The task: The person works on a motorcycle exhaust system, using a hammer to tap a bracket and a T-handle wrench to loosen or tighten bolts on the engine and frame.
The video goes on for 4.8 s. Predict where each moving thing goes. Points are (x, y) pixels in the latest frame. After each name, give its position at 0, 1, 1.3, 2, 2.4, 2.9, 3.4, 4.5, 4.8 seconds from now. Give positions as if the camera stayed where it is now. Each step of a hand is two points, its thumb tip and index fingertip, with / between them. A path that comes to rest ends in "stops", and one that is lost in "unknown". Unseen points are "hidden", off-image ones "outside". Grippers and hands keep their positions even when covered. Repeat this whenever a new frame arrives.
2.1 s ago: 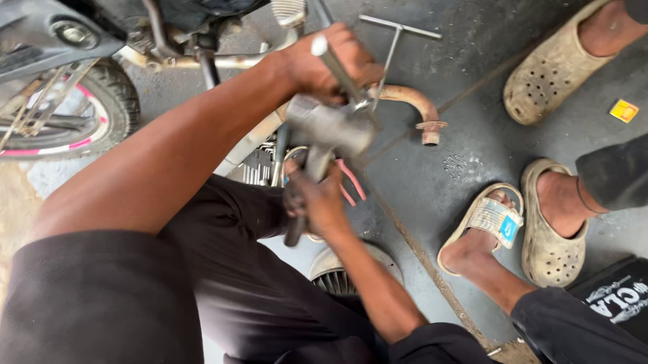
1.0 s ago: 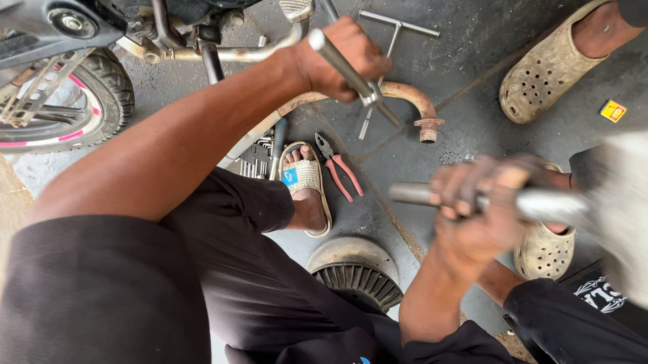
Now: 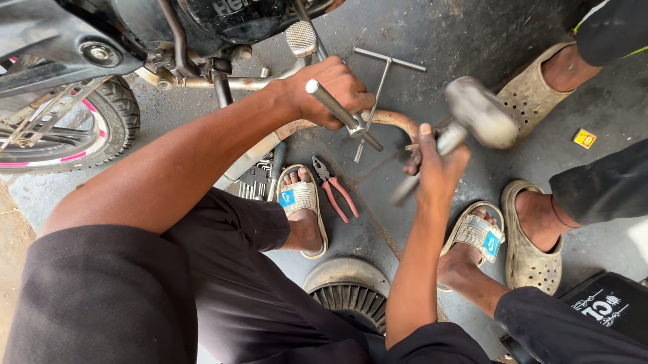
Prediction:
steel sledge hammer: (456, 132) (345, 187) (345, 187) (345, 187) (330, 179) (379, 165) (403, 106) (413, 39) (413, 39)
sliding T-bar wrench handle: (354, 124) (362, 110) (369, 100) (336, 114) (343, 109) (352, 119) (340, 115) (351, 109) (373, 124)
steel socket extension bar: (328, 66) (338, 71) (336, 59) (311, 63) (317, 54) (319, 57) (321, 54) (328, 62) (340, 69)
left hand: (347, 112)/(347, 103) (351, 119)/(360, 99) (354, 105)/(364, 89) (318, 94)/(316, 80) (320, 85)/(321, 74) (324, 103)/(327, 85) (326, 101)/(330, 91) (327, 90)/(324, 80) (342, 98)/(336, 90)
right hand: (426, 126)/(428, 138) (333, 126)/(370, 70) (338, 103)/(370, 60) (347, 155)/(370, 155) (343, 180)/(357, 167) (389, 159)/(394, 150) (400, 125)/(408, 113) (323, 142)/(355, 79) (336, 123)/(356, 133)

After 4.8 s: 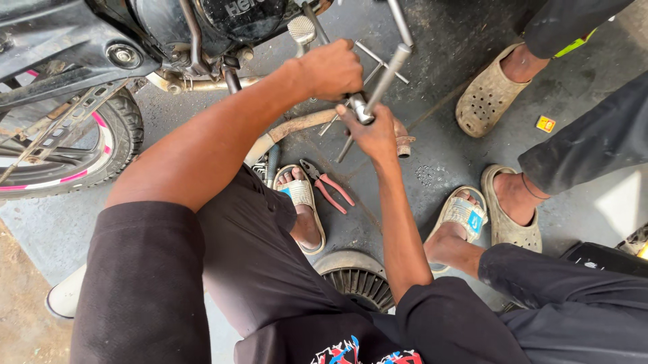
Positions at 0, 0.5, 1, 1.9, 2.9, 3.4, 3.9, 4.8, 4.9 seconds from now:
sliding T-bar wrench handle: (367, 111) (379, 104) (379, 98) (379, 116) (394, 126) (352, 108) (381, 43) (361, 28) (362, 37)
steel socket extension bar: (336, 66) (341, 60) (352, 49) (343, 55) (345, 67) (332, 55) (350, 20) (336, 20) (334, 20)
left hand: (338, 91)/(334, 84) (351, 85)/(351, 81) (352, 76)/(346, 65) (349, 78)/(343, 61) (351, 95)/(350, 78) (336, 76)/(336, 66) (324, 33)/(323, 26) (338, 44)/(335, 34) (343, 50)/(336, 38)
right hand: (336, 110)/(352, 120) (356, 102)/(362, 104) (372, 110)/(389, 83) (378, 117)/(377, 82) (382, 131)/(384, 98) (354, 112)/(358, 84) (381, 59)/(383, 35) unknown

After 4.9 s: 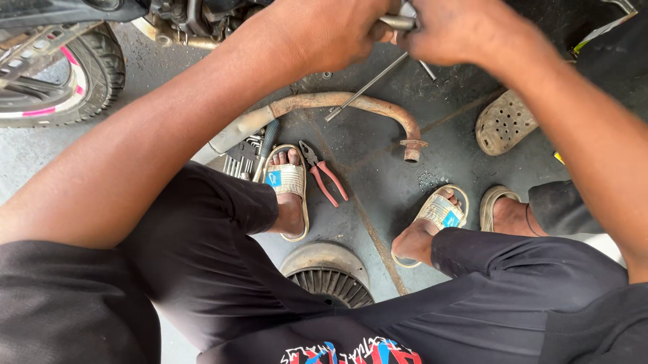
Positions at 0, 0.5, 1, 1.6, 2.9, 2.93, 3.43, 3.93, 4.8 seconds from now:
sliding T-bar wrench handle: (405, 21) (383, 39) (381, 43) (381, 50) (401, 39) (401, 39) (445, 17) (393, 119) (351, 134)
steel socket extension bar: outside outside outside (362, 5) (382, 15) (384, 14) outside (363, 43) (338, 82)
left hand: (380, 33)/(375, 17) (366, 50)/(340, 41) (360, 54)/(337, 43) (348, 61)/(339, 47) (372, 38)/(357, 18) (370, 39)/(356, 19) (341, 7)/outside (343, 34)/(342, 5) (344, 22)/(340, 13)
right hand: (392, 39)/(398, 19) (376, 50)/(390, 23) (367, 46)/(374, 8) (371, 45)/(385, 21) (376, 19)/(406, 18) (375, 20)/(407, 19) (406, 5)/(430, 6) (378, 94)/(371, 91) (335, 109)/(340, 94)

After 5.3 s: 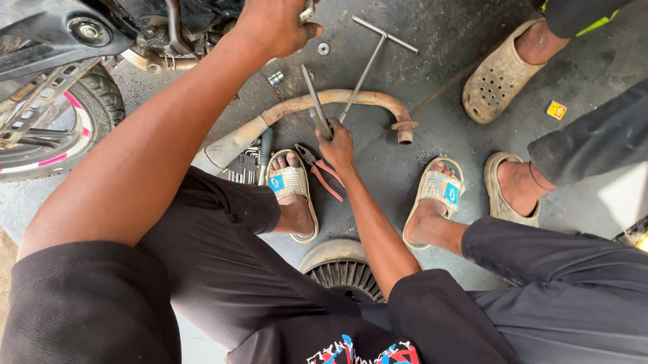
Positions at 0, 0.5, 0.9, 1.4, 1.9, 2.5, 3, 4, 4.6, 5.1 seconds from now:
sliding T-bar wrench handle: (326, 133) (325, 145) (322, 156) (335, 132) (345, 134) (347, 133) (344, 135) (381, 67) (380, 80) (362, 83)
steel socket extension bar: (313, 96) (315, 105) (314, 106) (319, 95) (324, 96) (323, 97) (321, 100) (342, 31) stops
right hand: (318, 130)/(326, 120) (313, 147)/(327, 130) (307, 163)/(322, 131) (320, 132)/(322, 130) (328, 124)/(329, 128) (332, 127)/(331, 127) (331, 126)/(331, 127) (360, 62)/(361, 58) (358, 68)/(362, 53) (354, 64)/(361, 55)

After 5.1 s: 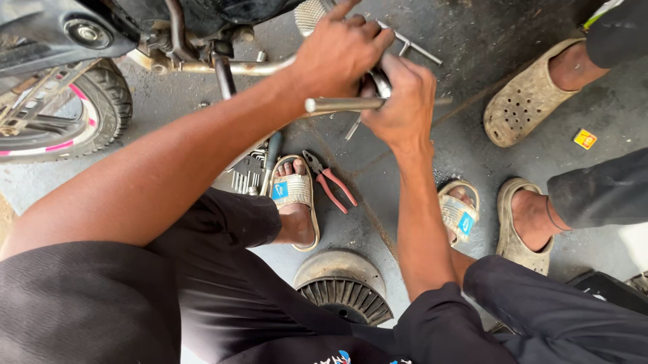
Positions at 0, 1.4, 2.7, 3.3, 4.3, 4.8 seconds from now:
steel sledge hammer: hidden hidden hidden (447, 213) (473, 286) (487, 241)
sliding T-bar wrench handle: (379, 102) (358, 108) (371, 129) (387, 90) (371, 109) (370, 105)
steel socket extension bar: (359, 49) (339, 42) (352, 62) (359, 56) (352, 59) (349, 53)
left hand: (361, 79)/(374, 44) (364, 100)/(356, 86) (368, 117)/(365, 89) (376, 90)/(366, 76) (357, 90)/(355, 84) (361, 81)/(349, 80)
right hand: (372, 83)/(381, 75) (475, 60)/(488, 45) (383, 99)/(389, 106) (411, 211)/(400, 179) (426, 243)/(391, 212) (435, 216)/(404, 193)

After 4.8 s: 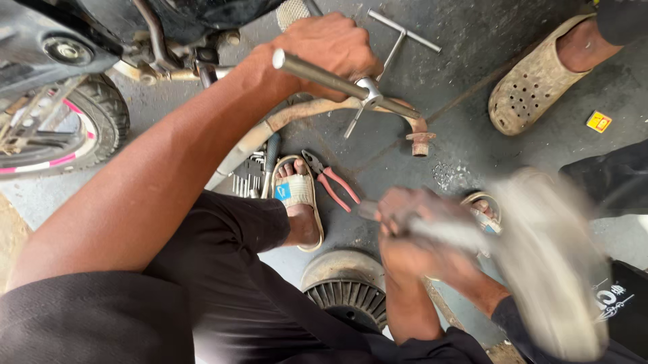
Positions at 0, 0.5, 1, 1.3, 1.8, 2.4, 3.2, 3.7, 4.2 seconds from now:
steel sledge hammer: (496, 245) (442, 201) (372, 149) (483, 213) (498, 280) (482, 260) (361, 172) (349, 171) (359, 184)
sliding T-bar wrench handle: (367, 95) (307, 155) stops
left hand: (353, 75)/(339, 75) (360, 88)/(355, 78) (358, 85)/(351, 73) (348, 81)/(353, 74) (341, 84)/(343, 78) (344, 86)/(341, 83) (343, 85)/(346, 79) (351, 76)/(356, 71) (349, 74)/(352, 68)
right hand: (439, 220)/(405, 194) (427, 217)/(387, 192) (367, 166)/(347, 166) (467, 242)/(412, 197) (492, 313)/(436, 234) (470, 292)/(418, 224) (360, 153)/(356, 173) (339, 172)/(345, 187) (346, 186)/(353, 193)

